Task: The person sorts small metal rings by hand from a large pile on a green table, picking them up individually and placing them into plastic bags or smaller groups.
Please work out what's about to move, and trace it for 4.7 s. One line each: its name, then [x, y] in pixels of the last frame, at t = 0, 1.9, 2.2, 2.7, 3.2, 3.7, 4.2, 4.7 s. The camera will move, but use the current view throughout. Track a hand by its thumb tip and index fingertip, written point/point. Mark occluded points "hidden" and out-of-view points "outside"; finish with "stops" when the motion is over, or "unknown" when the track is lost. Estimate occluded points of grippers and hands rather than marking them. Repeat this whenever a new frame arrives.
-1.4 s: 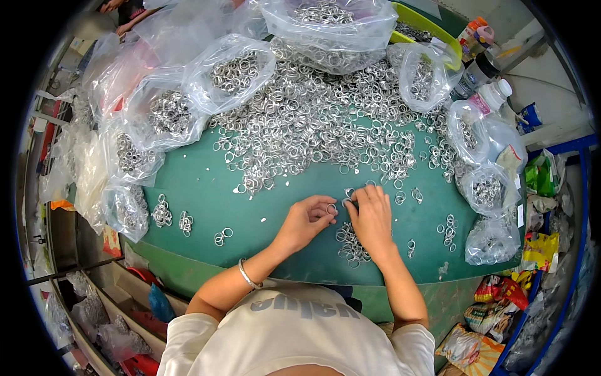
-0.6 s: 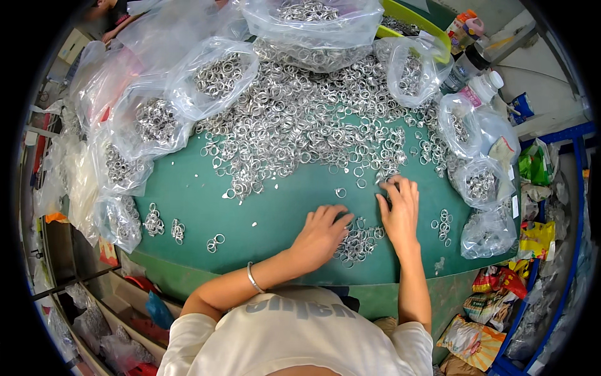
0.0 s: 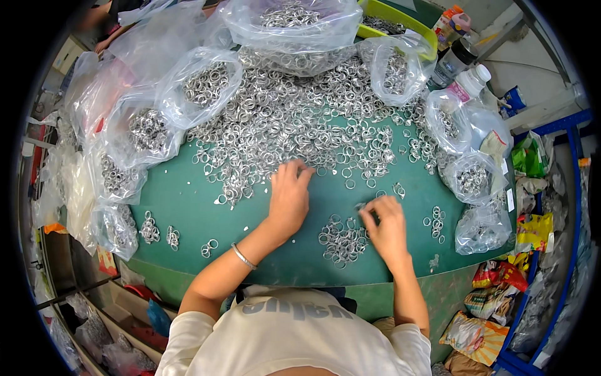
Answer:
tangled silver rings: [399, 191] [399, 191] [399, 191] [401, 187] [401, 210] [402, 217] [400, 230] [397, 237]
left hand: [303, 188]/[315, 172] [363, 221]/[375, 210] [365, 213]/[376, 201] [395, 192]/[395, 188] [392, 207]/[393, 208] [391, 225]/[394, 221] [388, 226]/[394, 220] [386, 231]/[397, 227]
right hand: [363, 213]/[369, 211] [417, 207]/[414, 198] [408, 196]/[406, 189] [408, 206]/[409, 198] [402, 211]/[392, 215] [403, 215]/[397, 218] [400, 229]/[406, 224] [398, 234]/[402, 231]

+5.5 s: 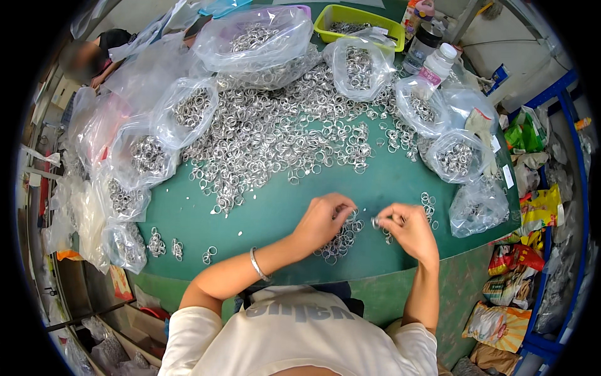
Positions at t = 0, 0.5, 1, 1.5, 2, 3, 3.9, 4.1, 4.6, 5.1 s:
tangled silver rings: [376, 222] [394, 191] hidden hidden hidden hidden hidden hidden hidden hidden
left hand: [350, 210]/[352, 207] [351, 223]/[363, 209] [337, 226]/[347, 213] [343, 216]/[347, 205] [347, 216]/[356, 204] [335, 204]/[342, 194] [132, 218]/[132, 208] [165, 245]/[161, 238] [179, 241]/[160, 225] [176, 239]/[170, 235]
right hand: [381, 223]/[382, 220] [385, 192]/[385, 182] [377, 176]/[380, 170] [358, 217]/[352, 206] [365, 228]/[352, 199] [379, 155]/[373, 149] [323, 235]/[315, 225] [309, 243]/[300, 233] [260, 262]/[251, 251] [240, 267]/[233, 261]

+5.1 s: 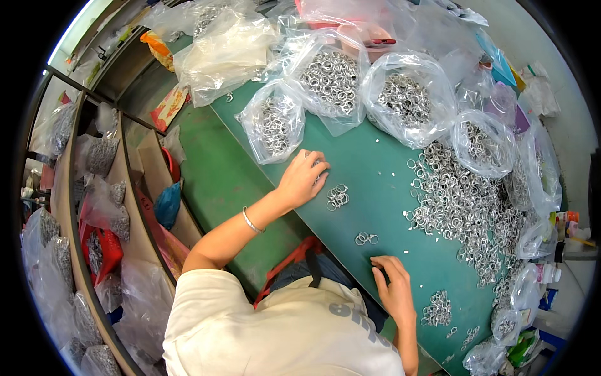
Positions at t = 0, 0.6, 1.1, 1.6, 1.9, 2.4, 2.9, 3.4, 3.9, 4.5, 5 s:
small bunch of silver rings: [313, 171] [309, 181] [317, 158] [321, 60] hidden hidden hidden hidden hidden hidden hidden
small cluster of silver rings: [338, 196] [338, 196] [338, 196] [338, 196] [338, 196] [338, 196] [340, 198] [337, 206] [334, 208] [320, 224] [291, 230]
few loose silver rings: [366, 239] [366, 239] [366, 239] [366, 239] [366, 239] [366, 239] [366, 239] [366, 239] [344, 217] [323, 228] [290, 231]
left hand: [324, 175]/[326, 167] [318, 181]/[319, 175] [332, 152]/[332, 150] [327, 50]/[328, 48] [302, 185]/[302, 170] [326, 105]/[327, 85] [343, 213]/[352, 200] [337, 221]/[349, 212] [312, 246]/[317, 254] [324, 223]/[342, 254] [302, 213]/[301, 223]
right hand: [375, 270]/[375, 260] [361, 260]/[358, 252] [361, 258]/[359, 253] [366, 262]/[364, 254] [368, 264]/[366, 257] [370, 264]/[368, 257] [373, 262]/[370, 255] [375, 256]/[385, 239] [343, 231]/[353, 212] [315, 240]/[310, 222] [344, 259]/[341, 250]

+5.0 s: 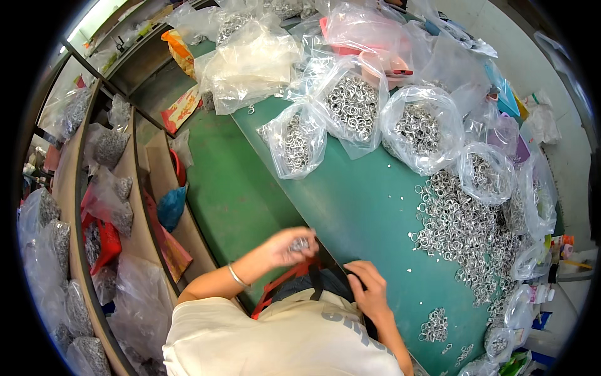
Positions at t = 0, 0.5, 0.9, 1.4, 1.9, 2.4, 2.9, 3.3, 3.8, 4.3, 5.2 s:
large handful of silver rings: [435, 326] [435, 326] [430, 323] [426, 310] [417, 311] [406, 309] [384, 322] [364, 327] [378, 331] [481, 281] hidden
small cluster of silver rings: [300, 244] [281, 136] hidden hidden hidden hidden hidden hidden hidden hidden hidden
few loose silver rings: [300, 244] [286, 137] hidden hidden hidden hidden hidden hidden hidden hidden hidden
left hand: [311, 229]/[309, 238] [285, 124]/[284, 116] [373, 316]/[383, 312] [420, 309]/[438, 298] [368, 333]/[368, 339] [392, 312]/[392, 337] [373, 306]/[383, 320] [380, 315]/[381, 334] [393, 322]/[394, 330] [496, 256]/[501, 263] [472, 281]/[481, 282]
right hand: [350, 273]/[348, 265] [402, 298]/[401, 292] [422, 334]/[453, 321] [421, 311]/[443, 300] [391, 331]/[427, 297] [389, 318]/[402, 305] [370, 329]/[383, 319] [359, 341]/[363, 334] [367, 337]/[378, 332] [471, 286]/[489, 277] [444, 337]/[451, 332]

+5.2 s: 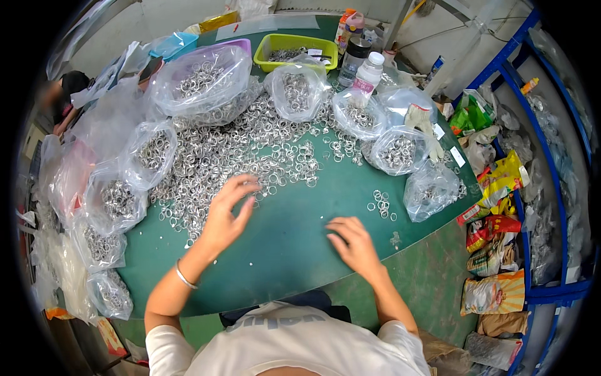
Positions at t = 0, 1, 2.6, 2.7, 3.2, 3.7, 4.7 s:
loose group of silver rings: [381, 204] [373, 249] [423, 185] hidden hidden hidden hidden
left hand: [252, 201]/[258, 189] [359, 253]/[382, 254] [414, 186]/[425, 183] [417, 184]/[429, 179] [424, 162]/[424, 163] [418, 166]/[425, 170] [413, 198]/[405, 192]
right hand: [331, 237]/[330, 226] [370, 255]/[368, 246] [445, 202]/[459, 187] [443, 196]/[456, 184] [441, 196]/[463, 195] [452, 205]/[454, 209] [424, 201]/[437, 184]

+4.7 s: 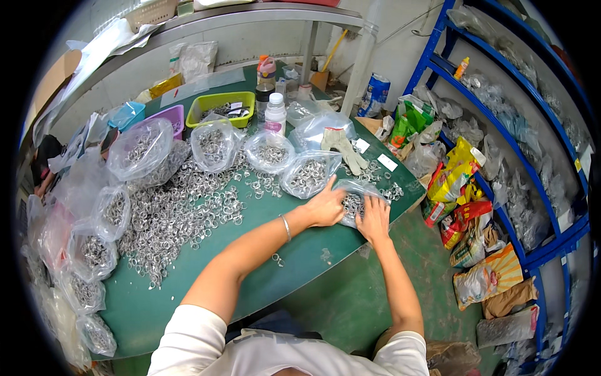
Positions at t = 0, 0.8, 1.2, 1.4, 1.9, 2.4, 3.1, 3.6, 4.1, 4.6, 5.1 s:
pair of silver rings: [278, 259] [278, 259] [253, 252] hidden hidden hidden hidden hidden hidden hidden hidden
left hand: [343, 213]/[335, 210] [235, 266]/[238, 261] [198, 284]/[193, 272] [206, 245]/[195, 221] [186, 255]/[183, 244] [180, 261]/[174, 247] [218, 297]/[218, 290] [171, 310]/[168, 304] [188, 320]/[182, 313] [187, 318]/[181, 309] [167, 298]/[157, 286]
right hand: [358, 213]/[367, 193] [284, 264]/[282, 253] [258, 258]/[254, 255] [248, 242]/[245, 234] [235, 246]/[231, 241] [241, 254]/[242, 251] [220, 242]/[217, 232] [214, 280]/[207, 269] [190, 296]/[190, 293] [170, 282]/[159, 276] [189, 252]/[184, 247]

